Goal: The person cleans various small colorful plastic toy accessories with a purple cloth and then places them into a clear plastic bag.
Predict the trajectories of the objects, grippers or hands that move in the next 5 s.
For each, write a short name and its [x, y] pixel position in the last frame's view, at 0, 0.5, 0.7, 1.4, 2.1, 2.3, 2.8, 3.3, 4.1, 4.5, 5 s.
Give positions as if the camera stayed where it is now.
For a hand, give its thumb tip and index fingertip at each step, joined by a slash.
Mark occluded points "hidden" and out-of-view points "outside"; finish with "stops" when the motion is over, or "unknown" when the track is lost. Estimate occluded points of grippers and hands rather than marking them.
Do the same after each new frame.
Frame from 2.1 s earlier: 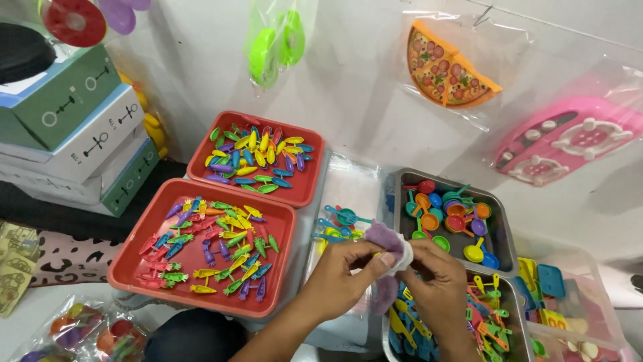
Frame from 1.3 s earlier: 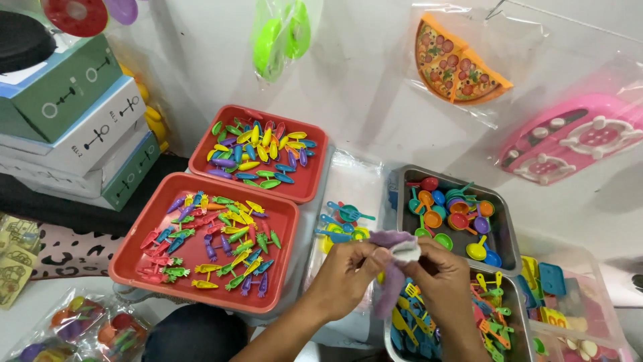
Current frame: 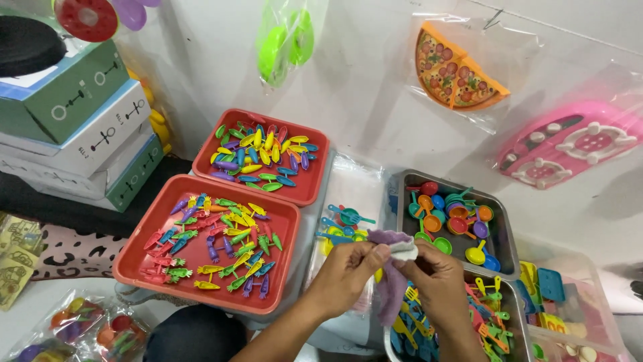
purple cloth: [393, 263] [406, 245] [425, 240] [401, 250] [398, 247] [395, 242] [401, 250] [412, 251] [400, 253] [404, 251] [400, 258]
small yellow toy vegetable pair: [379, 275] [397, 253] [381, 231] [403, 243] [400, 239] [398, 239] [399, 245] [401, 247] [393, 244] [390, 240] [386, 241]
left hand: [384, 251]/[379, 278] [392, 268]/[401, 262] [380, 244]/[387, 234] [383, 259]/[398, 245] [386, 253]/[395, 246] [387, 261]/[396, 248] [388, 260]/[396, 249] [384, 268]/[404, 255] [390, 261]/[397, 247] [386, 249]/[390, 237] [391, 259]/[389, 237]
right hand: [402, 260]/[399, 250] [420, 245]/[411, 247] [455, 240]/[444, 242] [398, 263]/[406, 239] [400, 261]/[407, 235] [397, 262]/[401, 240] [406, 262]/[403, 241] [412, 258]/[410, 244] [395, 272]/[398, 243] [401, 268]/[404, 246] [395, 275]/[399, 240]

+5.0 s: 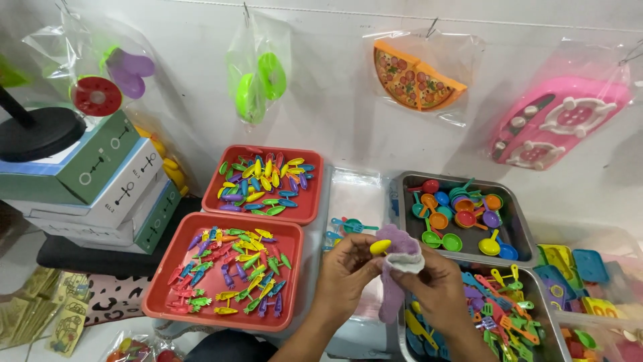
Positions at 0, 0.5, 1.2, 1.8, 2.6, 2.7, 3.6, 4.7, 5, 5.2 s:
purple cloth: [398, 261] [399, 247] [425, 250] [401, 283] [411, 230] [409, 210] [392, 192] stops
small yellow toy vegetable pair: [380, 246] [380, 249] [356, 235] [333, 227] stops
clear plastic bag: hidden hidden hidden hidden hidden hidden [359, 275] [357, 277] [368, 265] [365, 257]
left hand: [385, 263]/[380, 243] [384, 263]/[379, 239] [351, 243]/[344, 214] [381, 289]/[390, 271] [359, 255]/[339, 213] [357, 254]/[341, 219] [334, 257]/[333, 232] [336, 262]/[337, 249] [344, 266]/[345, 262] [336, 258]/[339, 253]
right hand: [396, 278]/[394, 244] [399, 268]/[393, 254] [440, 230]/[439, 215] [413, 296]/[399, 254] [420, 222]/[422, 218] [411, 202]/[417, 197] [364, 257]/[367, 253] [360, 257]/[356, 255] [361, 251]/[352, 238] [354, 246]/[350, 238]

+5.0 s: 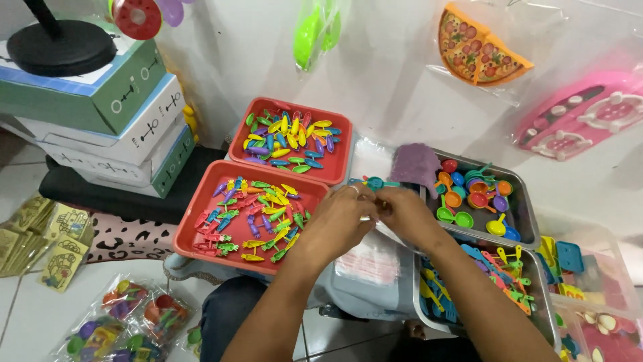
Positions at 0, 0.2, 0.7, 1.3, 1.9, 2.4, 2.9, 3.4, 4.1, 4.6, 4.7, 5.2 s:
clear plastic bag: [387, 229] [391, 220] [410, 235] [378, 218] [377, 242] [377, 242] [364, 233] [359, 231] [379, 235] [387, 239] [387, 239] [392, 244]
yellow toy stove: [386, 210] [386, 210] [386, 210] [386, 210] [386, 210] [386, 210] [379, 195] [401, 211] [412, 214] [471, 196] [467, 196] [447, 202]
left hand: [371, 226]/[372, 222] [375, 215]/[381, 210] [352, 203]/[358, 199] [380, 193]/[382, 174] [389, 211]/[390, 210] [394, 222]/[390, 218] [355, 186]/[357, 179] [352, 187]/[356, 182] [389, 204]/[388, 198] [409, 214]/[410, 212] [413, 219]/[413, 214] [416, 224]/[418, 219]
right hand: [379, 217]/[371, 203] [376, 210]/[372, 202] [429, 180]/[364, 202] [394, 224]/[403, 221] [412, 220]/[428, 194] [410, 231]/[418, 224] [385, 214]/[394, 185] [405, 212]/[417, 197] [424, 230]/[429, 199] [482, 208]/[494, 186] [477, 210]/[491, 187] [460, 210]/[469, 191]

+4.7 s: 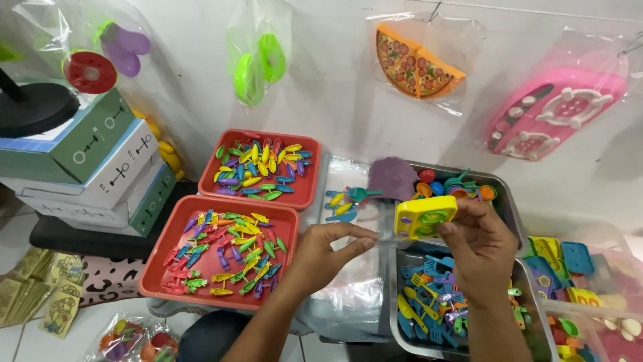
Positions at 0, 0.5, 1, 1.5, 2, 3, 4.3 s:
clear plastic bag: [352, 266] [354, 272] [355, 273] [355, 276] [359, 274] [361, 269] [368, 233]
yellow toy stove: [425, 217] [403, 225] [400, 230] [394, 239] [385, 247] [375, 252] [367, 243]
left hand: [372, 245]/[374, 239] [373, 251]/[377, 244] [372, 255]/[379, 245] [374, 256]/[383, 250] [377, 259]/[384, 253] [369, 247]/[378, 242] [358, 241]/[362, 209]
right hand: [441, 229]/[452, 204] [421, 232]/[427, 211] [417, 234]/[417, 212] [408, 236]/[410, 215] [394, 247]/[393, 230] [386, 252]/[379, 237] [394, 242]/[395, 235]

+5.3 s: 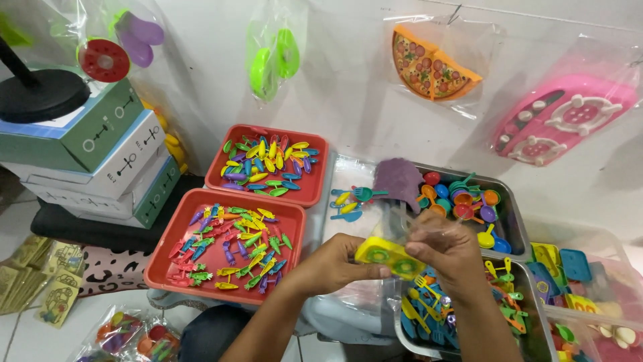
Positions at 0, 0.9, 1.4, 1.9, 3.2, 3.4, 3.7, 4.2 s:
clear plastic bag: [404, 233] [426, 211] [414, 206] [418, 209] [348, 232] [348, 236] [347, 243] [336, 245]
yellow toy stove: [391, 258] [392, 252] [386, 250] [389, 251] [354, 280] [352, 281] [346, 281] [338, 278]
left hand: [384, 275]/[389, 268] [378, 273]/[387, 264] [377, 269]/[385, 260] [379, 267]/[386, 258] [355, 219]/[364, 205] [348, 214]/[354, 202] [345, 213]/[349, 196] [333, 208]/[340, 199]
right hand: [410, 248]/[413, 242] [413, 242]/[414, 237] [418, 233]/[419, 229] [412, 245]/[413, 238] [373, 270]/[369, 265] [374, 266]/[374, 259] [397, 235]/[394, 220] [344, 222]/[344, 204]

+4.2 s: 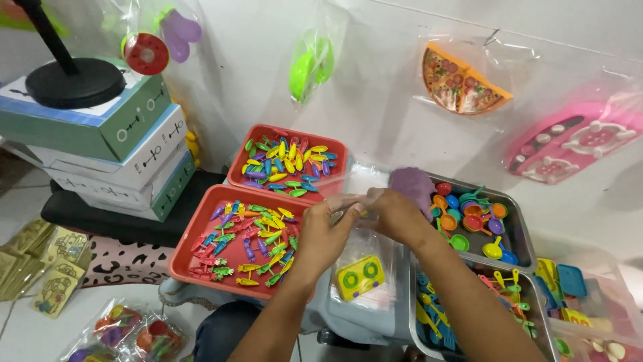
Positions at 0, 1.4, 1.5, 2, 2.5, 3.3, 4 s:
clear plastic bag: [360, 246] [354, 245] [357, 245] [388, 222] [383, 233] [381, 230] [378, 264]
yellow toy stove: [361, 278] [353, 273] [356, 272] [384, 257] [379, 262] [376, 257] [372, 310]
blue toy utensil set: hidden [398, 221] [404, 222] [412, 218] [401, 230] [439, 226] [468, 233]
left hand: [359, 210]/[366, 203] [354, 203]/[369, 206] [357, 205]/[373, 217] [394, 241]/[400, 214] [389, 233]/[397, 219] [380, 223]/[393, 215] [389, 235]/[398, 232]
right hand: [360, 226]/[360, 208] [425, 211]/[417, 204] [433, 216]/[426, 212] [405, 234]/[407, 222] [418, 238]/[417, 220] [461, 232]/[459, 219] [489, 232]/[482, 231]

